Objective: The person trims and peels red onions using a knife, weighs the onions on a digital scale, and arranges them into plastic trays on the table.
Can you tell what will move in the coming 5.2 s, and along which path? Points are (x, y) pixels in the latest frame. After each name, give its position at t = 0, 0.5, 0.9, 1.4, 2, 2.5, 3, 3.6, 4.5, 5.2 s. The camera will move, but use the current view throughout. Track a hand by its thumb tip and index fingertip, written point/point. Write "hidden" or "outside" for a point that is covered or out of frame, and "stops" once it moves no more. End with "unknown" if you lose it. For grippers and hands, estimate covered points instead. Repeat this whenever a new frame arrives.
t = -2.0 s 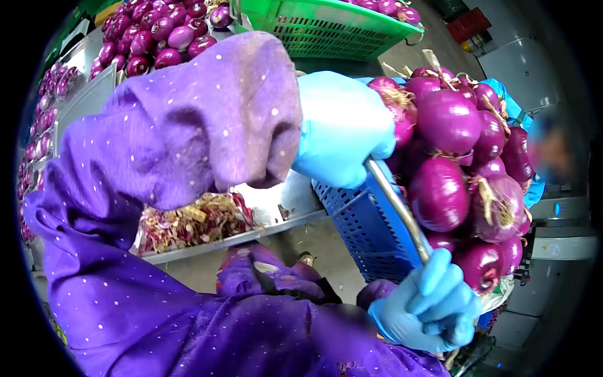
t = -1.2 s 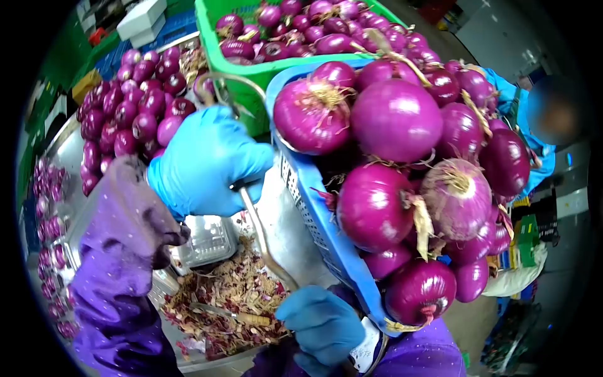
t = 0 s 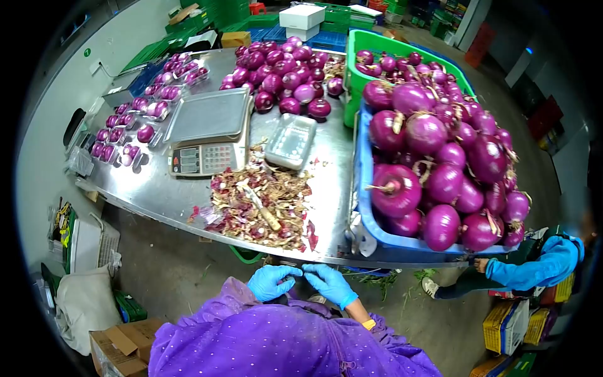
curved knife with wooden handle: (258, 204) (258, 203) (308, 230) (303, 230) (301, 231) (301, 224) (314, 230) (318, 228) (309, 230) (293, 216)
clear plastic tray: (290, 140) (290, 140) (290, 140) (287, 139) (280, 136) (210, 115) stops
red onion with long stem: (425, 133) (425, 133) (425, 133) (425, 133) (425, 133) (425, 133) (429, 133) (292, 160) (271, 198) (269, 211)
left hand: (295, 282)/(299, 273) (231, 199)/(237, 193) (270, 150)/(276, 133) (288, 167)/(286, 160) (287, 164)/(284, 157) (220, 124)/(218, 103) (415, 142)/(447, 114) (275, 139)/(299, 145) (272, 203)/(278, 180) (263, 209)/(276, 195)
right hand: (308, 277)/(306, 267) (264, 214)/(268, 209) (303, 233)/(310, 229) (302, 236)/(305, 239) (304, 234)/(304, 237) (292, 235)/(297, 236) (302, 242)/(302, 246) (302, 240)/(307, 237) (299, 241)/(307, 240) (286, 219)/(298, 213)

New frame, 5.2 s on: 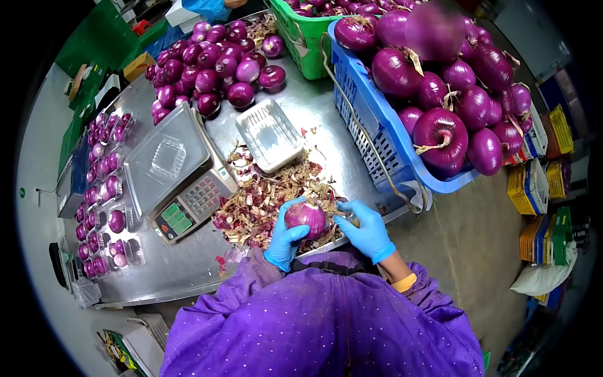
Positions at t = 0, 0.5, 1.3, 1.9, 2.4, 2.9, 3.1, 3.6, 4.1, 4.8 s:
curved knife with wooden handle: (339, 213) (328, 215) (348, 190) (345, 188) (334, 190) (319, 184) (320, 185) (281, 195) (321, 191) (294, 220)
red onion with long stem: (304, 220) (305, 227) (313, 206) (311, 201) (302, 202) (300, 204) (295, 205) (282, 211) (279, 216) (259, 196)
left hand: (307, 229)/(302, 200) (304, 239)/(306, 206) (324, 211)/(315, 184) (318, 206)/(312, 172) (292, 194)/(295, 179) (283, 187)/(290, 172) (296, 216)/(279, 186) (289, 220)/(269, 193) (282, 228)/(270, 196) (268, 204)/(238, 182)
right hand: (335, 221)/(340, 206) (340, 227)/(342, 217) (333, 196)/(324, 187) (327, 197)/(319, 182) (315, 200)/(312, 190) (303, 203)/(307, 185) (302, 200)/(302, 191) (289, 213)/(288, 193) (325, 202)/(329, 190) (300, 236)/(312, 233)

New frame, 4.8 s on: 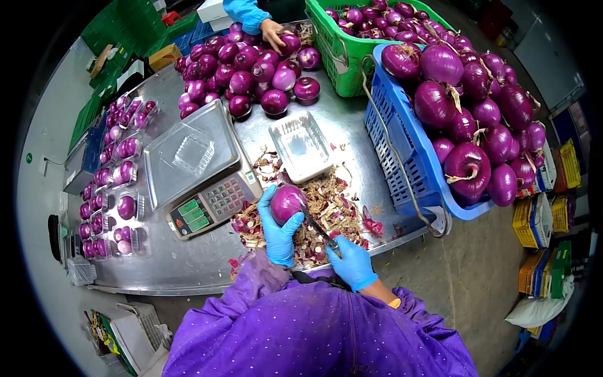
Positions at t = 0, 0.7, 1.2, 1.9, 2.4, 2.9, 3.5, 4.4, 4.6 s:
curved knife with wooden handle: (320, 232) (311, 204) (341, 199) (329, 232) (318, 204) (338, 206) (329, 208) (330, 199) (333, 202)
red onion with long stem: (288, 205) (297, 214) (305, 221) (294, 211) (306, 222) (310, 237) (312, 233) (304, 212) (305, 217)
left hand: (303, 214)/(273, 189) (311, 223)/(284, 198) (308, 225)/(303, 204) (303, 216)/(286, 198) (317, 231)/(302, 206) (311, 244)/(311, 221) (316, 234)/(309, 216) (293, 212)/(296, 192) (298, 212)/(306, 205)
right hand: (325, 248)/(336, 246) (313, 222)/(314, 194) (340, 216)/(338, 194) (332, 244)/(336, 242) (320, 224)/(319, 199) (335, 221)/(337, 216) (322, 225)/(319, 210) (317, 219)/(316, 204) (319, 214)/(319, 198)

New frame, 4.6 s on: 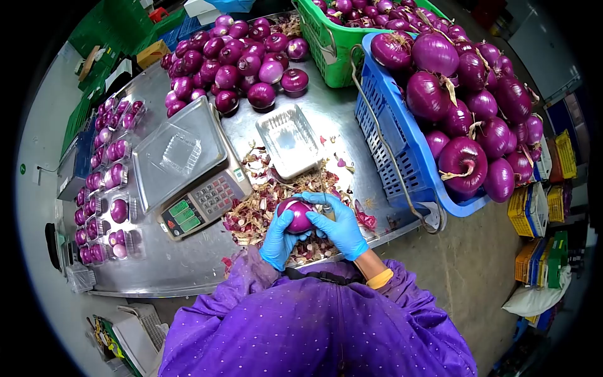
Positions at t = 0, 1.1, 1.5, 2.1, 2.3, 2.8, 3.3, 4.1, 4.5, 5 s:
curved knife with wooden handle: (322, 200) (309, 194) (308, 195) (326, 194) (317, 193) (312, 193) (320, 200) (336, 194) (322, 199) (307, 200)
red onion with long stem: (295, 215) (295, 212) (294, 212) (289, 207) (295, 211) (296, 218) (291, 200) (294, 211) (299, 216) (295, 221)
left hand: (287, 211)/(296, 202) (298, 213)/(290, 195) (305, 214)/(289, 194) (289, 214)/(285, 188) (292, 212)/(293, 194) (301, 220)/(295, 200) (274, 199)/(288, 186) (299, 221)/(288, 189) (313, 223)/(293, 185) (307, 226)/(291, 176)
right hand: (309, 213)/(308, 196) (312, 216)/(312, 192) (312, 213)/(311, 194) (323, 209)/(318, 188) (310, 210)/(308, 193) (312, 205)/(319, 205) (310, 207)/(307, 189) (328, 202)/(333, 182) (310, 211)/(309, 195) (307, 216)/(308, 203)

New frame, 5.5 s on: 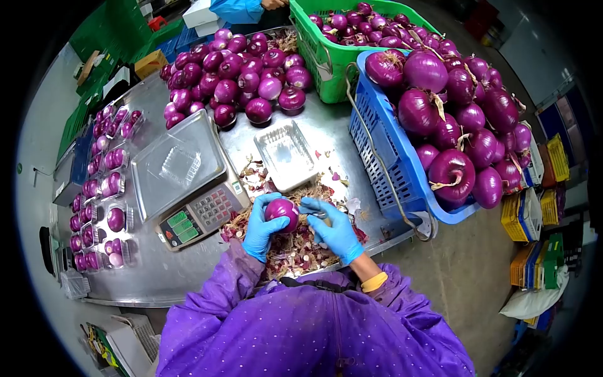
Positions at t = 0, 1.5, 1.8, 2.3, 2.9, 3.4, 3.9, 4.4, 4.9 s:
curved knife with wooden handle: (307, 210) (316, 215) (330, 196) (332, 233) (347, 239) (365, 231) (310, 207) (350, 237) (339, 201)
red onion with long stem: (281, 215) (286, 226) (264, 222) (175, 163) (177, 165) stops
dark red onion: (460, 85) (460, 85) (460, 85) (460, 85) (461, 86) (379, 84) (292, 207) (298, 222) (299, 218)
left hand: (288, 221)/(277, 196) (302, 241)/(296, 209) (283, 236)/(274, 201) (181, 173)/(172, 153) (463, 94)/(482, 64) (398, 63)/(401, 55) (305, 216)/(283, 188) (312, 237)/(288, 197) (310, 232)/(292, 199)
right hand: (308, 219)/(305, 200) (309, 225)/(306, 213) (321, 213)/(319, 206) (326, 244)/(328, 243) (340, 247)/(338, 243) (360, 240)/(357, 239) (326, 226)/(326, 217) (345, 245)/(344, 241) (326, 222)/(322, 215)

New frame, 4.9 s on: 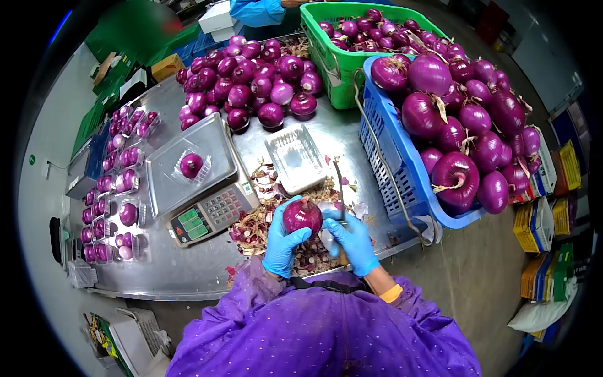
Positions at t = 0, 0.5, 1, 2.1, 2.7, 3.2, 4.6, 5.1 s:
curved knife with wooden handle: (342, 203) (340, 224) (336, 236) (350, 249) (365, 242) (367, 244) (310, 223) (330, 216)
dark red onion: (302, 218) (288, 224) (158, 154) hidden hidden (180, 157) stops
large red onion: (486, 153) (486, 153) (486, 153) (486, 153) (485, 150) (435, 105) (294, 224) (279, 226)
left hand: (311, 231)/(296, 199) (300, 238)/(283, 201) (172, 159)/(154, 144) (348, 138)/(377, 89) (485, 172)/(501, 142) (465, 140)/(439, 70) (311, 242)/(286, 200) (270, 231)/(271, 201)
right hand: (327, 222)/(325, 216) (347, 238)/(348, 230) (333, 247)/(337, 244) (344, 256)/(346, 253) (363, 259)/(364, 254) (366, 251)/(365, 249) (322, 239)/(322, 227) (316, 240)/(315, 224)

